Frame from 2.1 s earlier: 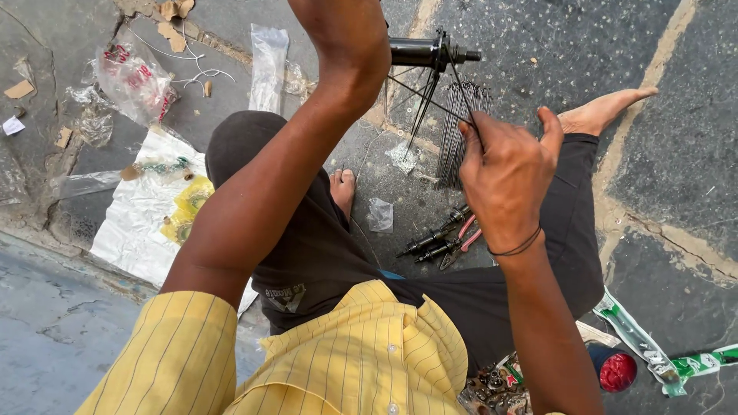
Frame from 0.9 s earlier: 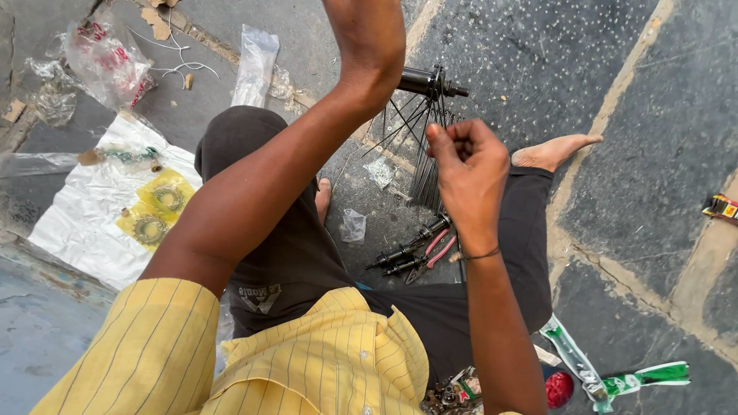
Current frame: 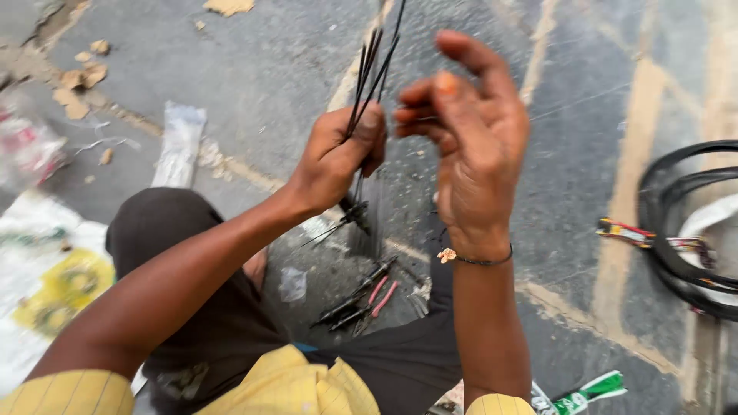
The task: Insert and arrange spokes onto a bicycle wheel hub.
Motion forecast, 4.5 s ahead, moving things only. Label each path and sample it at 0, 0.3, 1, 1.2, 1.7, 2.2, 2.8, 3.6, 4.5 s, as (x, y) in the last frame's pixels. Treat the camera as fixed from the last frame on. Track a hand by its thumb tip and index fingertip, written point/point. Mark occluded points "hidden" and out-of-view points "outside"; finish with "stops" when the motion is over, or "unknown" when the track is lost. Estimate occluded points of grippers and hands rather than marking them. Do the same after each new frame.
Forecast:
black bicycle hub with spokes: (353, 211) (350, 190) (368, 212) (361, 185) (348, 158) (349, 197) (367, 217) (362, 233) (356, 236)
bunch of black spokes: hidden hidden hidden hidden hidden (509, 217) (439, 292) (431, 330) (427, 326)
left hand: (371, 111)/(379, 145) (310, 69)/(331, 126) (438, 158)/(400, 177) (372, 119)/(356, 165) (322, 99)/(321, 149) (325, 72)/(339, 135) (331, 78)/(343, 151) (309, 79)/(328, 146) (302, 80)/(319, 145)
right hand: (437, 83)/(430, 49) (367, 228)/(366, 211) (518, 119)/(501, 87) (441, 169)/(443, 172) (391, 220)/(394, 221) (527, 225)/(526, 223) (470, 311)/(462, 294) (491, 399)/(480, 374) (456, 358)/(447, 340)

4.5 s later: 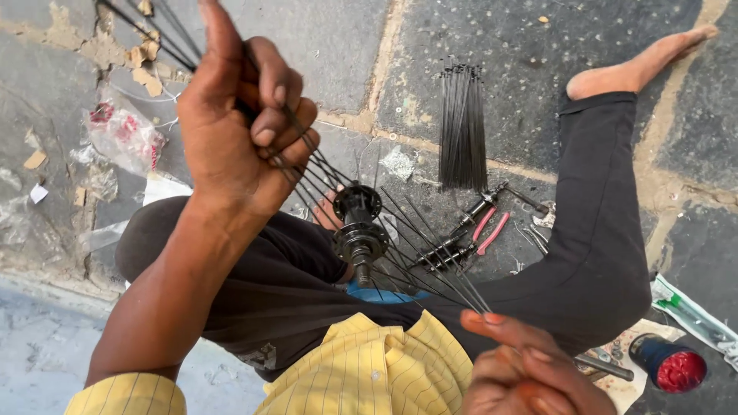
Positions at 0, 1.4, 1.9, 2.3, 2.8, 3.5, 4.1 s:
black bicycle hub with spokes: (359, 224) (373, 124) (373, 111) (374, 108) (375, 105) (371, 106) (356, 132)
bunch of black spokes: (490, 317) (524, 291) (506, 274) (486, 255) (474, 193) hidden hidden
left hand: (197, 2)/(264, 106) outside/(230, 24) outside/(233, 20) outside/(234, 24) outside/(235, 25) outside/(232, 24) outside/(237, 15)
right hand: (535, 365)/(520, 337) (563, 321)/(560, 265) (530, 300)/(534, 252) (510, 289)/(520, 241) (491, 193)/(489, 164) (416, 174)/(434, 115) (370, 74)/(380, 72)

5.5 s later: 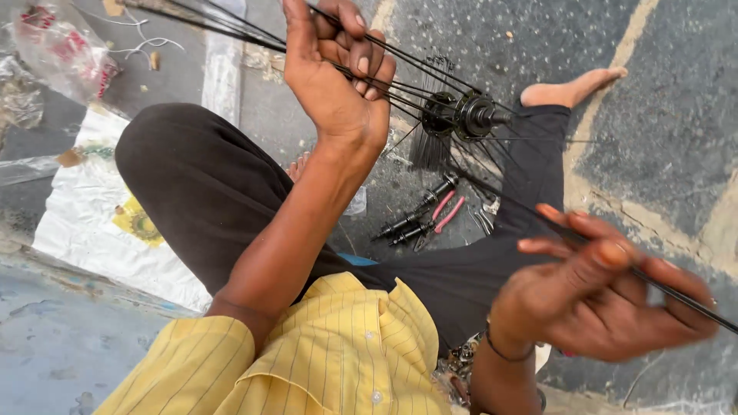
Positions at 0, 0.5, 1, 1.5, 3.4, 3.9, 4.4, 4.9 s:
black bicycle hub with spokes: (459, 114) (462, 120) (449, 117) (443, 122) (412, 169) (419, 185) (431, 183) (446, 120)
bunch of black spokes: (588, 242) (584, 265) (564, 242) (579, 230) outside (468, 110) (721, 274) (678, 338)
left hand: outside/(343, 32) (270, 23)/(329, 48) (255, 25)/(322, 49) (250, 29)/(320, 52) (366, 42)/(378, 77) (377, 47)/(381, 85) (357, 40)/(389, 86) (307, 24)/(327, 61)
right hand: (632, 258)/(677, 258) (593, 260)/(632, 273) (604, 254)/(635, 265) (602, 237)/(634, 242) outside (470, 117)/(475, 111) outside (691, 321)/(703, 309)

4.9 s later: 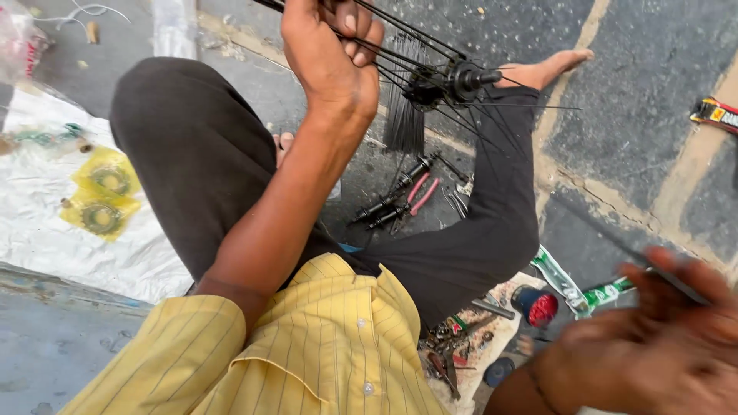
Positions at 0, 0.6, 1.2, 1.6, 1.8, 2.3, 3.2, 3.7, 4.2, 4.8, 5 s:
black bicycle hub with spokes: (446, 84) (446, 80) (438, 77) (452, 80) (452, 82) (453, 85) (442, 72) (410, 59) (401, 37) (390, 50) (391, 73)
bunch of black spokes: (663, 274) (546, 176) (576, 192) (552, 178) (554, 179) (537, 135) (542, 122) hidden hidden hidden hidden
left hand: outside/(329, 16) outside outside outside outside outside/(346, 5) outside/(352, 8) outside outside/(317, 6) outside outside
right hand: (677, 256)/(682, 249) (561, 167)/(582, 179) (550, 158)/(564, 155) (572, 160)/(597, 171) (569, 153)/(594, 167) (545, 104)/(566, 120) (519, 88)/(546, 96) (565, 83)/(561, 83) (415, 122)/(422, 114) (599, 209)/(620, 162) (608, 204)/(624, 175)

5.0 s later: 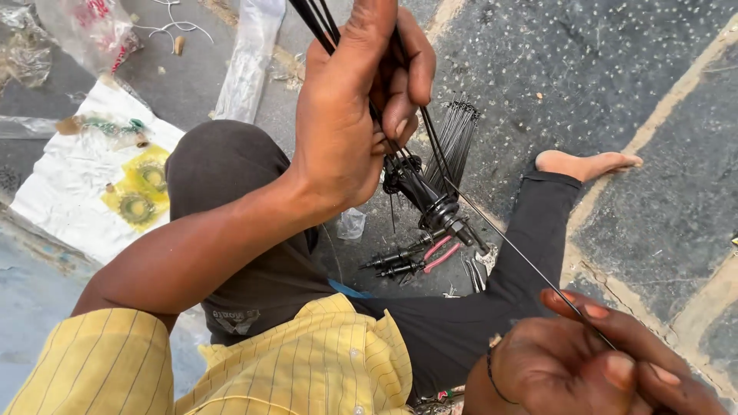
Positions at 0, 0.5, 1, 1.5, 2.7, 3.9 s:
black bicycle hub with spokes: (421, 194) (423, 188) (431, 177) (431, 166) (451, 236) (443, 254)
single black spoke: (571, 305) (569, 293) (573, 279) hidden hidden hidden
bunch of black spokes: hidden hidden hidden hidden (634, 307) (552, 393)
left hand: outside/(415, 94) outside/(415, 94) outside/(411, 90) outside/(395, 105) (404, 24)/(427, 121) (399, 42)/(421, 136)
right hand: (643, 383)/(672, 348) (571, 276)/(593, 284) (577, 260)/(594, 267) (484, 150)/(488, 159) (693, 350)/(666, 316) outside

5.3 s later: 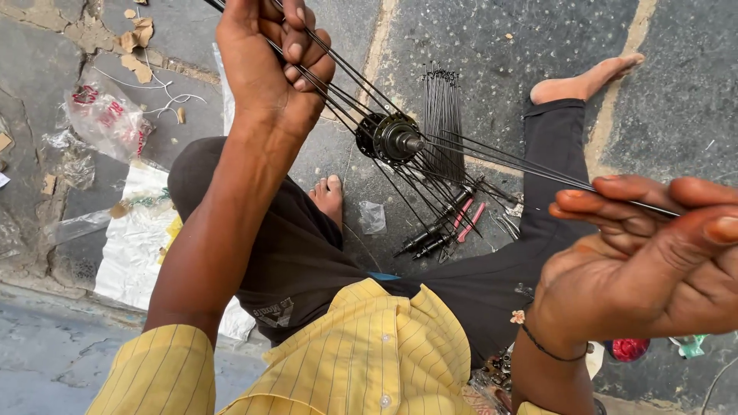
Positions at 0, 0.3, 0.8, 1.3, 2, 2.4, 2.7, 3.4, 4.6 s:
black bicycle hub with spokes: (387, 137) (388, 138) (384, 121) (391, 110) (383, 113) (344, 71) (345, 38) (341, 72) (337, 73)
bunch of black spokes: (600, 191) (598, 188) (621, 91) (586, 110) (538, 136) hidden hidden hidden hidden
bunch of black spokes: hidden hidden hidden hidden hidden hidden hidden (616, 26) (482, 119)
left hand: outside/(288, 24) outside/(287, 25) outside/(267, 16) outside/(262, 10) outside/(260, 15) outside/(229, 10) outside/(250, 42) outside (181, 47)/(248, 49)
right hand: (719, 244)/(677, 199) (675, 207)/(636, 178) (557, 118)/(551, 113) unknown

